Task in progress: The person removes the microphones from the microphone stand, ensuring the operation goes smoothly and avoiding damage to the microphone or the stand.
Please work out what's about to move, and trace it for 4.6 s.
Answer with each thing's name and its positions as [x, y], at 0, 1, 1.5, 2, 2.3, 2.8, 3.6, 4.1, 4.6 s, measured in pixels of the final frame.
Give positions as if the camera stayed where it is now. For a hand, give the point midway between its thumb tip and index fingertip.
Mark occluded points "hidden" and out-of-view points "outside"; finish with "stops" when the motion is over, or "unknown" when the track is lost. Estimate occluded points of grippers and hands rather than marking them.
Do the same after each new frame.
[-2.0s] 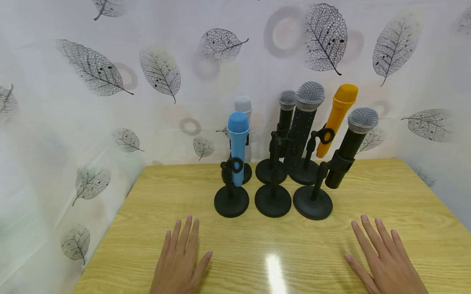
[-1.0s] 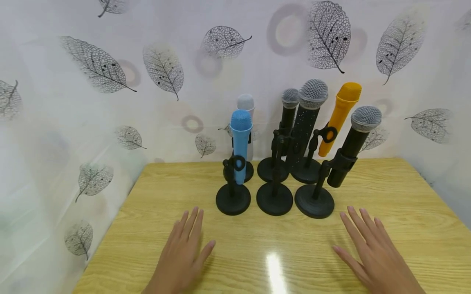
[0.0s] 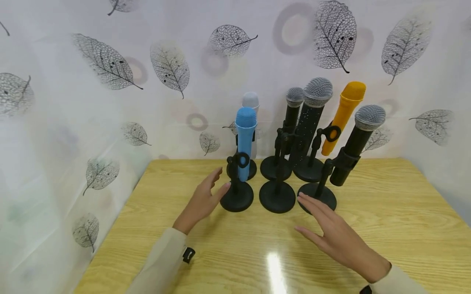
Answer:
blue microphone: [245, 142] [245, 142] [248, 151] [253, 160] [257, 166] [266, 173] [283, 179] [290, 179] [296, 183]
short black mic stand with double-ring clip: [235, 184] [235, 185] [238, 193] [240, 202] [243, 207] [250, 215] [262, 221] [267, 222] [271, 223]
left hand: [226, 175] [236, 172] [238, 181] [241, 189] [245, 193] [252, 202] [266, 208] [272, 210] [277, 211]
right hand: [297, 214] [279, 196] [276, 194] [277, 191] [277, 189] [276, 187] [281, 185] [286, 187] [293, 189]

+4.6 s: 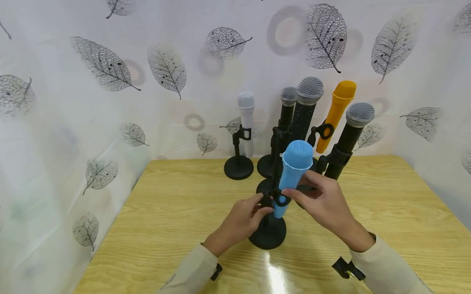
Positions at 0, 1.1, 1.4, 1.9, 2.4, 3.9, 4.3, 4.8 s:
blue microphone: [290, 178] [292, 177] [293, 176] [294, 173] [295, 168] [302, 148] [313, 137] [323, 136]
right hand: [287, 184] [290, 183] [291, 183] [291, 181] [293, 176] [301, 155] [309, 148] [319, 144]

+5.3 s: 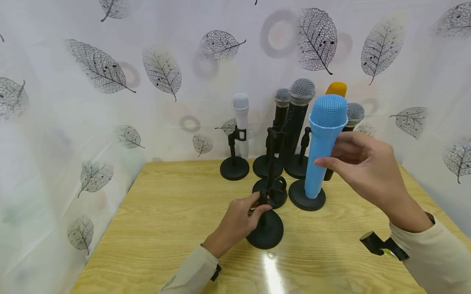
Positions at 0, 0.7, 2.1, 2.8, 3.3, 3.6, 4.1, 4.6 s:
blue microphone: [322, 146] [340, 170] [373, 201] [366, 205] [359, 206] [357, 208] stops
short black mic stand with double-ring clip: [264, 218] [257, 218] [232, 211] [228, 206] stops
left hand: [270, 205] [262, 206] [232, 194] [226, 188] [226, 187] [226, 187] [228, 190] [219, 183]
right hand: [322, 152] [340, 169] [375, 190] [364, 192] [356, 194] [352, 196] [352, 196] [350, 191]

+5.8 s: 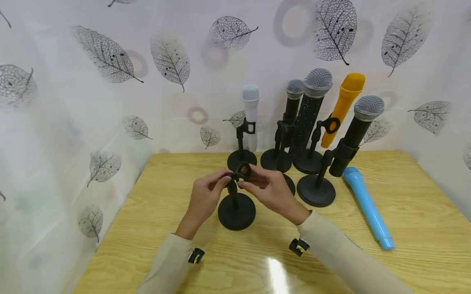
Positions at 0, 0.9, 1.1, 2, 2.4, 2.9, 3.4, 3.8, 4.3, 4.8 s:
short black mic stand with double-ring clip: [235, 199] [235, 199] [235, 200] [217, 191] [206, 185] [201, 183] stops
left hand: [232, 175] [234, 181] [236, 186] [216, 178] [204, 172] [196, 169] [204, 186] [250, 185] [279, 161] [287, 161]
right hand: [239, 179] [240, 179] [244, 180] [275, 195] [286, 194] [294, 195] [306, 197] [308, 193] [303, 190] [300, 187]

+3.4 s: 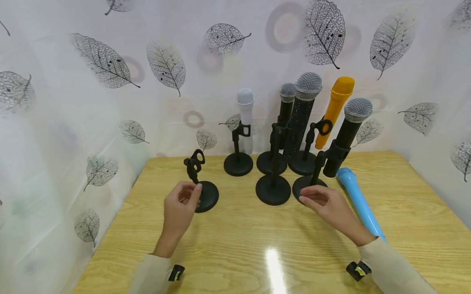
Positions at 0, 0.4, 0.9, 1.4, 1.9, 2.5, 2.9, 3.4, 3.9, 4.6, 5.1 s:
speckled black microphone with silver head: [300, 115] [300, 115] [300, 115] [300, 115] [293, 125] [285, 134] [282, 138] [279, 143] stops
tall black mic stand with sleeve clip: [274, 166] [274, 166] [274, 166] [274, 166] [269, 173] [263, 182] [259, 186] [256, 190] stops
left hand: [200, 187] [246, 186] [273, 162] [281, 162] [275, 172] [269, 180] [266, 185] [263, 190] [262, 192] [262, 192] [262, 188]
right hand: [300, 197] [302, 193] [297, 190] [295, 187] [296, 183] [293, 175] [289, 160] [277, 148] stops

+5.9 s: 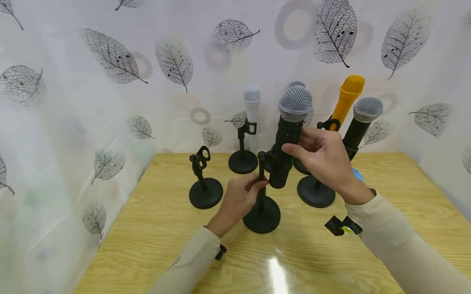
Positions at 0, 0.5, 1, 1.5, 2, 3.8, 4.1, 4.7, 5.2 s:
speckled black microphone with silver head: [287, 136] [286, 130] [289, 119] [293, 108] [297, 98] hidden [378, 72] [419, 125] [407, 169]
right hand: [284, 143] [283, 138] [283, 125] [286, 114] [291, 105] unknown

